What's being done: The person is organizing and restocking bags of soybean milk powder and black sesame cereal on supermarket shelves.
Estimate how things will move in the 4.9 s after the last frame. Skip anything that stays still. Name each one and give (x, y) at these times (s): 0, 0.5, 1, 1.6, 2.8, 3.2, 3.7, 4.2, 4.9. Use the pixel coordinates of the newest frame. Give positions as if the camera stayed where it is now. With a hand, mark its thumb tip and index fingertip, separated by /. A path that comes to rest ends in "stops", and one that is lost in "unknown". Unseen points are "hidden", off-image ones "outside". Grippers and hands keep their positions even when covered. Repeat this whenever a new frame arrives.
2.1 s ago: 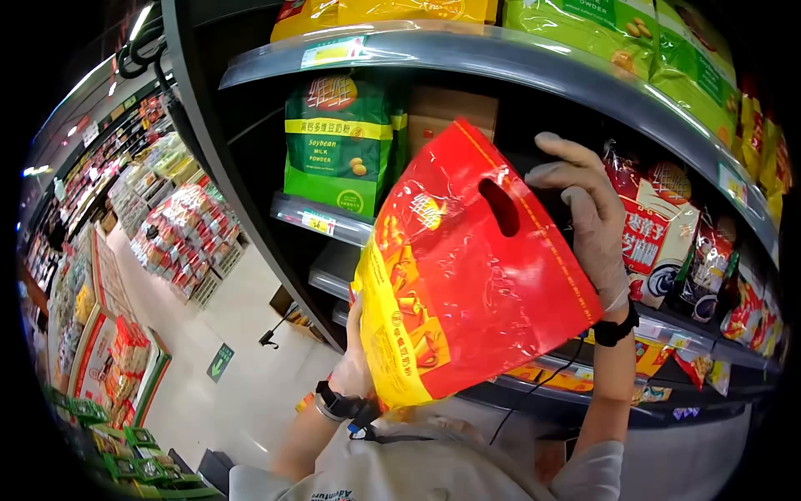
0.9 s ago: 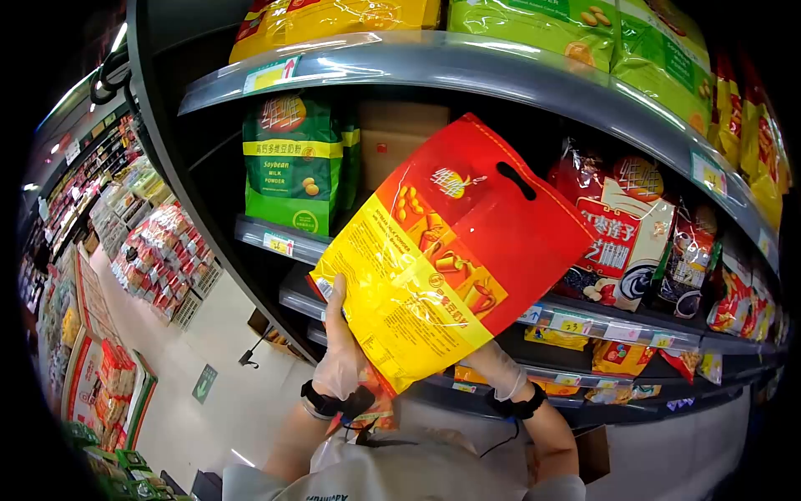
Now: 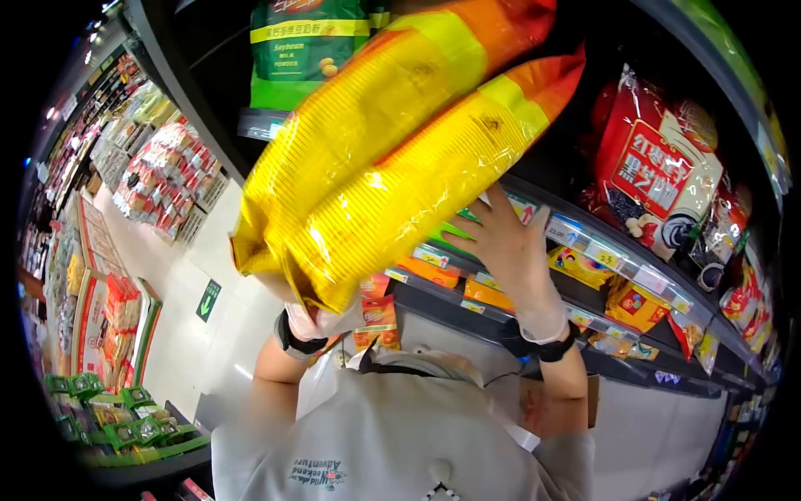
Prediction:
red and yellow soybean milk powder bag: (432, 188) (530, 266) (516, 148) (523, 204) (464, 179) (468, 184) (471, 192) (511, 197) (518, 203)
red and yellow soybean milk powder bag: (369, 113) (462, 139) (436, 101) (460, 112) (522, 126) (523, 127) (519, 125) stops
left hand: (345, 253)/(316, 208) (452, 259)/(458, 240) (449, 168)/(461, 109) (506, 165)/(539, 126) (580, 193)/(617, 177) (583, 197)/(618, 181) (581, 209)/(611, 187) (408, 131)/(430, 110) (437, 142)/(456, 131)
right hand: (541, 204)/(477, 178) (489, 234)/(495, 192) (521, 141)/(503, 108) (583, 146)/(567, 125) (673, 213)/(647, 214) (649, 229)/(639, 217) (577, 227)/(613, 185) (584, 198)/(607, 170) (586, 196)/(610, 168)

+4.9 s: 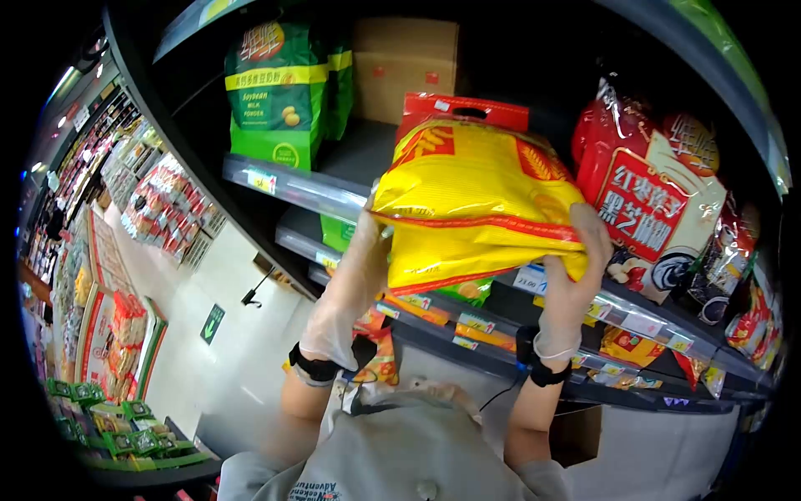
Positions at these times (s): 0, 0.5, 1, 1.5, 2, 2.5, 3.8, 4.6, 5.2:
red and yellow soybean milk powder bag: (476, 254) (475, 273) (477, 278) (481, 268) (478, 275) (457, 266) stops
red and yellow soybean milk powder bag: (476, 169) (478, 175) (477, 176) (476, 175) (474, 186) (452, 183) stops
left hand: (364, 204)/(395, 185) (377, 195)/(404, 193) (378, 207)/(396, 197) (385, 224)/(403, 207) (365, 226)/(385, 215) (371, 244)/(386, 229) (314, 294)/(324, 298) (282, 326)/(292, 333) (287, 324)/(293, 332)
right hand: (548, 246)/(574, 212) (535, 267)/(567, 244) (533, 270)/(562, 243) (542, 271)/(571, 235) (556, 291)/(596, 267) (577, 318)/(574, 316) (585, 330)/(565, 340) (463, 312)/(467, 309) (339, 310)/(340, 326)

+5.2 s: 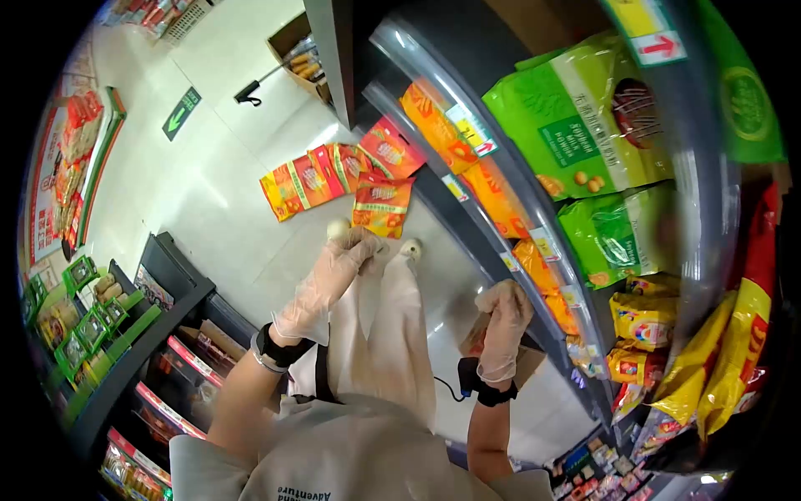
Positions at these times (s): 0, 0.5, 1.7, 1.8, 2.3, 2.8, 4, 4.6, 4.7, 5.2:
light green soybean milk powder bag: (578, 123) (578, 123) (578, 123) (578, 123) (578, 123) (551, 164) hidden hidden hidden hidden
left hand: (375, 237)/(380, 249) (383, 236)/(386, 245) (490, 293)/(492, 259) (477, 254)/(479, 209) (510, 151)/(517, 50) (517, 124)/(532, 95) (602, 232)/(604, 220) (608, 217)/(609, 207) (606, 215)/(607, 205) (606, 204)/(606, 193)
right hand: (512, 279)/(495, 299) (486, 283)/(480, 288) (568, 335)/(579, 316) (587, 309)/(592, 284) (614, 190)/(598, 172) (585, 182)/(582, 179) (606, 299)/(607, 298) (593, 330)/(594, 327) (593, 330)/(595, 327) (596, 321)/(598, 318)

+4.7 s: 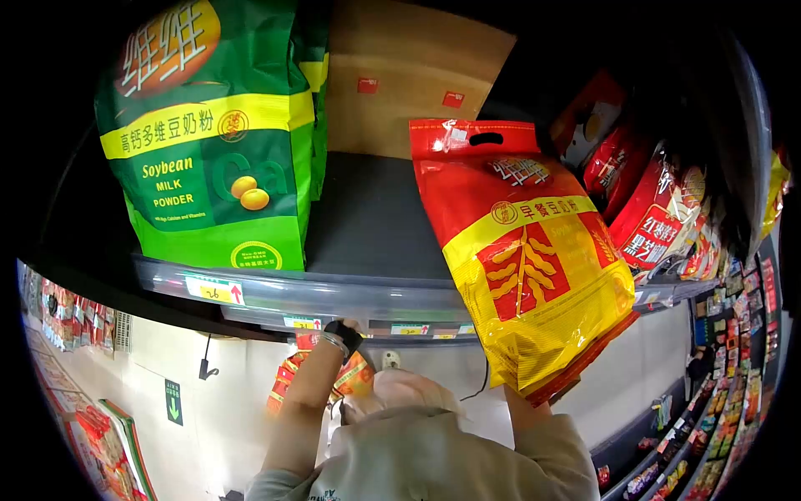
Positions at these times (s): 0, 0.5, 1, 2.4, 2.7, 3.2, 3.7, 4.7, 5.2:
red and yellow soybean milk powder bag: (588, 357) (588, 357) (588, 357) (588, 357) (588, 357) (588, 357) (588, 357) (542, 326) (537, 283)
red and yellow soybean milk powder bag: (528, 248) (528, 248) (528, 248) (528, 248) (528, 248) (528, 248) (526, 252) (510, 214) (503, 364)
left hand: (388, 296)/(389, 286) (382, 291)/(382, 281) (386, 288)/(385, 278) (315, 297)/(313, 286) (320, 291)/(309, 274) (318, 342)/(317, 336) (409, 391)/(407, 375) (519, 384)/(532, 361) (512, 428)/(507, 398)
right hand: (505, 332)/(511, 325) (499, 326)/(504, 319) (473, 321)/(478, 313) (428, 284)/(433, 274) (422, 283)/(427, 273) (515, 370)/(503, 378) (585, 365)/(626, 333) (605, 302)/(615, 286) (624, 419)/(630, 418)

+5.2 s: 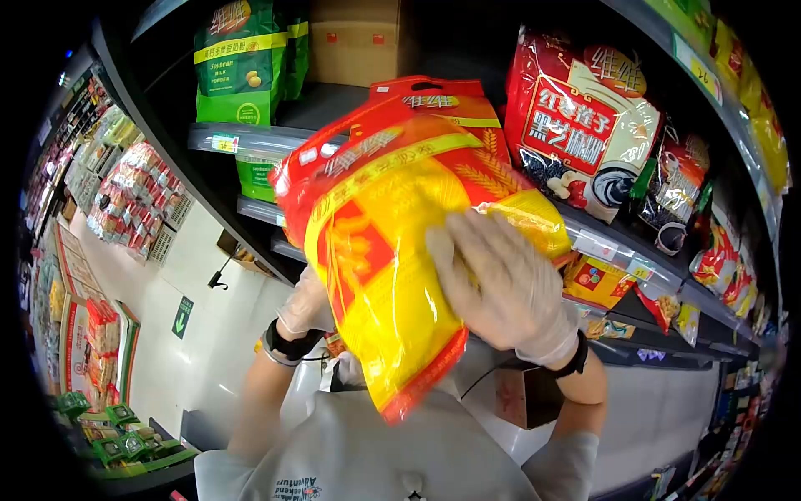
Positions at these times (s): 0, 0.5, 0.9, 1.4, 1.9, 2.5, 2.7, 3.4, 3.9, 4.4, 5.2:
red and yellow soybean milk powder bag: (394, 238) (380, 336) (287, 335) (283, 370) (294, 390) (425, 356) (442, 340) (401, 337) (386, 325) (398, 330) (420, 324)
left hand: (357, 273)/(363, 239) (259, 342)/(274, 309) (184, 372)/(202, 345) (190, 394)/(209, 379) (241, 421)/(233, 402) (384, 393)/(372, 351) (423, 376)/(418, 342) (391, 343)/(394, 334) (309, 313)/(309, 307) (333, 326)/(339, 327) (364, 345)/(354, 292)
right hand: (459, 266)/(445, 238) (433, 347)/(423, 332) (292, 391)/(275, 379) (308, 460)/(288, 445) (335, 403)/(324, 359) (476, 328)/(472, 321) (501, 315)/(497, 311) (412, 338)/(417, 328) (387, 321)/(378, 310) (390, 312)/(386, 303) (402, 307)/(395, 289)

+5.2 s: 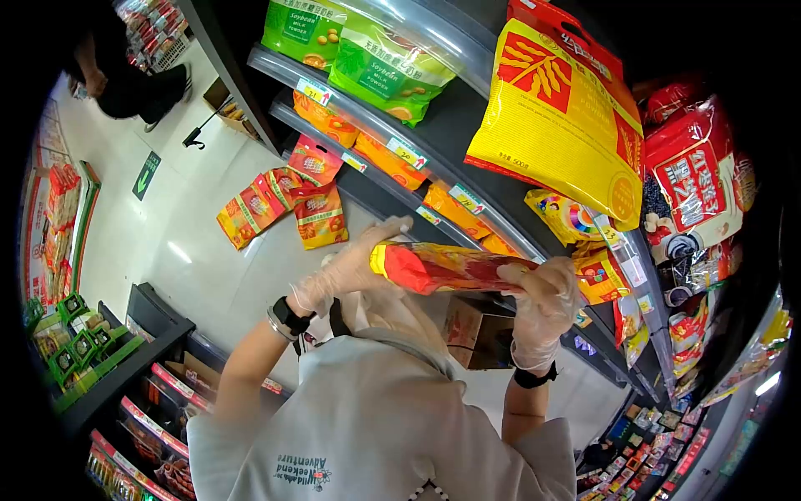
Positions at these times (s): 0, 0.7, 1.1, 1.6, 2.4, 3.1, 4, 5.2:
red and yellow soybean milk powder bag: (451, 268) (400, 258) (357, 220) (365, 221) (403, 246) (433, 252) (444, 258) (473, 216)
left hand: (393, 283)/(401, 217) (335, 270)/(334, 264) (308, 247)/(316, 251) (314, 239)/(321, 246) (374, 280)/(355, 263) (394, 274)/(383, 265) (430, 282)/(409, 262) (451, 230)/(441, 210)
right hand: (496, 286)/(504, 269) (496, 248)/(497, 233) (418, 242)/(406, 236) (404, 255)/(399, 238) (444, 271)/(433, 262) (482, 267)/(460, 260) (492, 264)/(471, 262) (502, 236)/(497, 225)

